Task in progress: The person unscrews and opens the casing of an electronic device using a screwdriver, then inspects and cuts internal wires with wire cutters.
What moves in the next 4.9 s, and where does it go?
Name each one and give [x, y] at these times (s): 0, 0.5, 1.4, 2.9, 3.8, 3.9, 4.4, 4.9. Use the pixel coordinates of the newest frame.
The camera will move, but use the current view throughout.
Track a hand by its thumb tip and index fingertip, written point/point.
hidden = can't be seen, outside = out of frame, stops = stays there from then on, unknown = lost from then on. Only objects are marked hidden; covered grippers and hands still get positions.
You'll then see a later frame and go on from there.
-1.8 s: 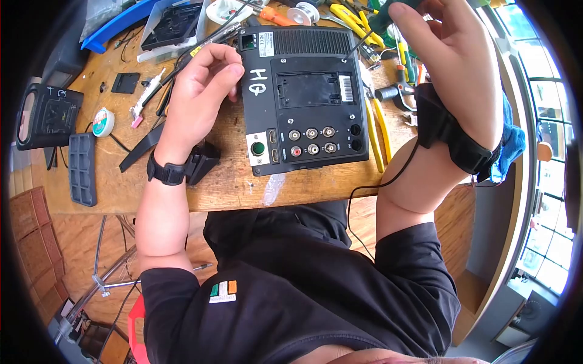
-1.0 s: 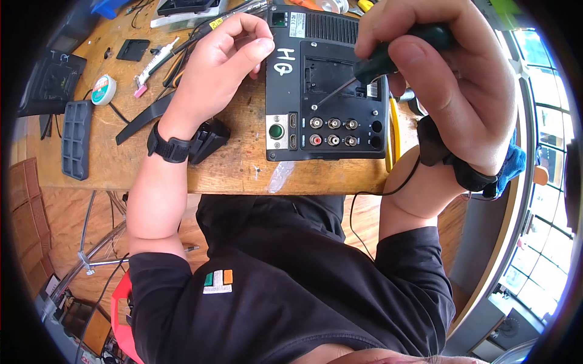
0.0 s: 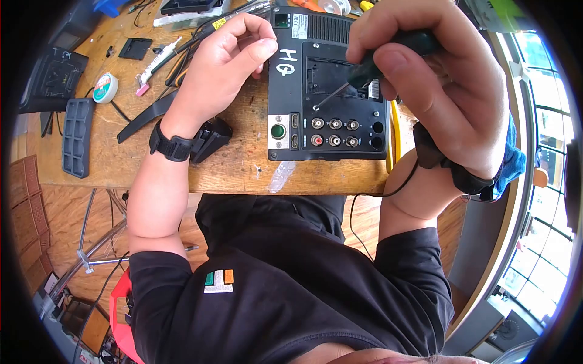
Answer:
dark green screwdriver: [364, 74] [350, 90] [408, 71] [398, 35] [378, 49] [381, 59] [394, 75] [401, 70]
right hand: [379, 61]/[375, 36] [350, 73]/[346, 31] [413, 99]/[389, 51] [410, 57]/[382, 44] [365, 61]/[366, 42] [364, 66]/[364, 41] [369, 85]/[374, 60] [376, 75]/[382, 54]

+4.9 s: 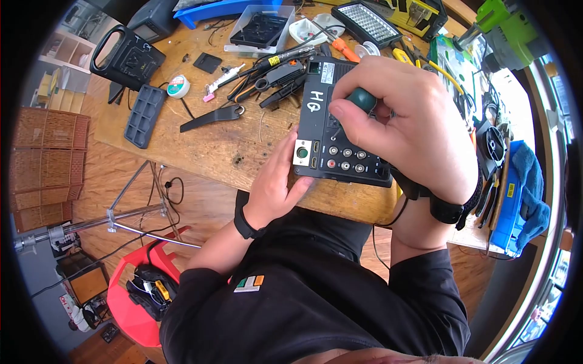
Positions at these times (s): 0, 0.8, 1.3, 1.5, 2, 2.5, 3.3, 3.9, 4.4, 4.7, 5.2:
dark green screwdriver: [359, 102] [358, 101] [356, 101] [356, 101] [352, 104] [351, 104] [348, 101] [344, 96] [337, 103] stops
right hand: [340, 106]/[345, 93] [337, 106]/[343, 92] [337, 107]/[343, 93] [337, 107]/[341, 92] [335, 110]/[339, 95] [333, 112]/[337, 95] [331, 110]/[334, 95] [329, 110]/[341, 82] [333, 117]/[323, 91] [336, 115]/[321, 86] [336, 111]/[323, 89]

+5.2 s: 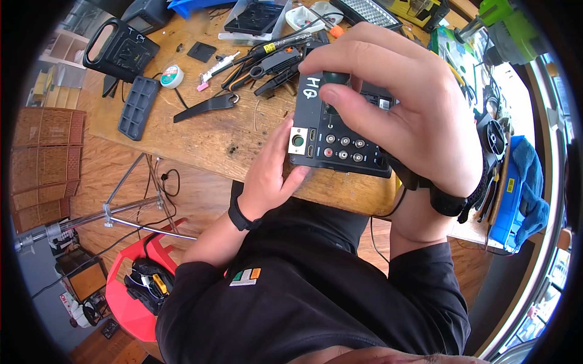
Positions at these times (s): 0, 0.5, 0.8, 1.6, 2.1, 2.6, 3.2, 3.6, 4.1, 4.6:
dark green screwdriver: [333, 82] [345, 86] [347, 104] [450, 181] [382, 225] [395, 223] [391, 232] [463, 181] [468, 150] [482, 177]
right hand: [334, 94]/[319, 69] [333, 94]/[320, 74] [342, 108]/[357, 97] [449, 199]/[466, 192] [380, 237]/[399, 234] [394, 238]/[416, 234] [390, 241]/[407, 238] [463, 199]/[472, 191] [468, 165]/[477, 159] [479, 188]/[485, 193]

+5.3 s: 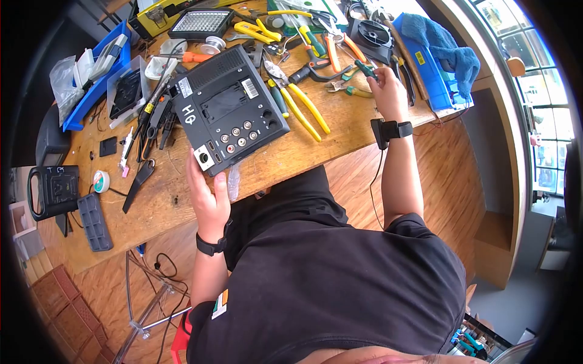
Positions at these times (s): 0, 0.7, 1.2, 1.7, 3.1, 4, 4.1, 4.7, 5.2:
green screwdriver with yellow ends: [277, 96] [277, 96] [277, 96] [277, 96] [273, 87] [280, 83] [283, 78] [343, 17] [278, 42]
long screwdriver with yellow and green striped handle: [307, 38] [307, 38] [307, 38] [308, 32] [319, 56] stops
right hand: [368, 79]/[376, 73] [295, 112]/[294, 99] [322, 51]/[324, 41] [320, 45]/[323, 40] [282, 105]/[278, 96] [292, 107]/[281, 92] [296, 99]/[283, 83] [364, 15]/outside [284, 19]/outside

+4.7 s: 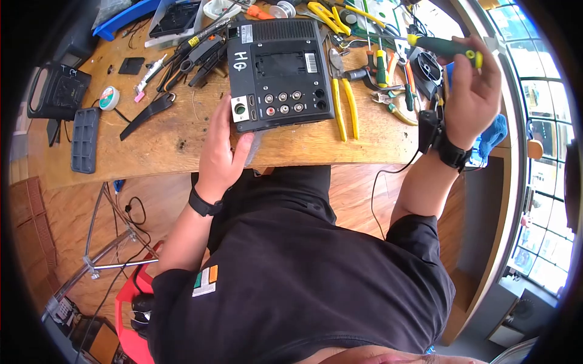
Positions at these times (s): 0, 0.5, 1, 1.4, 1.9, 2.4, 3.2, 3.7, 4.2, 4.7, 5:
green screwdriver with yellow ends: [431, 45] [366, 34] [350, 43] [353, 46] [342, 45] stops
right hand: [454, 53]/[467, 37] [392, 20]/outside [374, 37]/outside [377, 42]/outside [340, 42]/outside [345, 48]/outside [346, 52]/outside [351, 41]/outside [348, 45]/[351, 0] [351, 40]/[348, 10] [352, 67]/[351, 13]

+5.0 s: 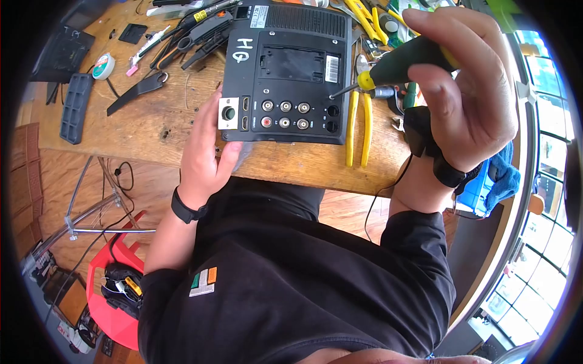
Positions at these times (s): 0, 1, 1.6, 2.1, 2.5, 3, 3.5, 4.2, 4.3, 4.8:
right hand: [392, 108]/[416, 22] [408, 64]/[425, 9] [410, 69]/[426, 10] [410, 73]/[426, 12] [411, 75]/[426, 12] [410, 71]/[423, 10] [408, 78]/[420, 10] [411, 91]/[420, 7] [413, 95]/[417, 9] [404, 56]/[417, 1]

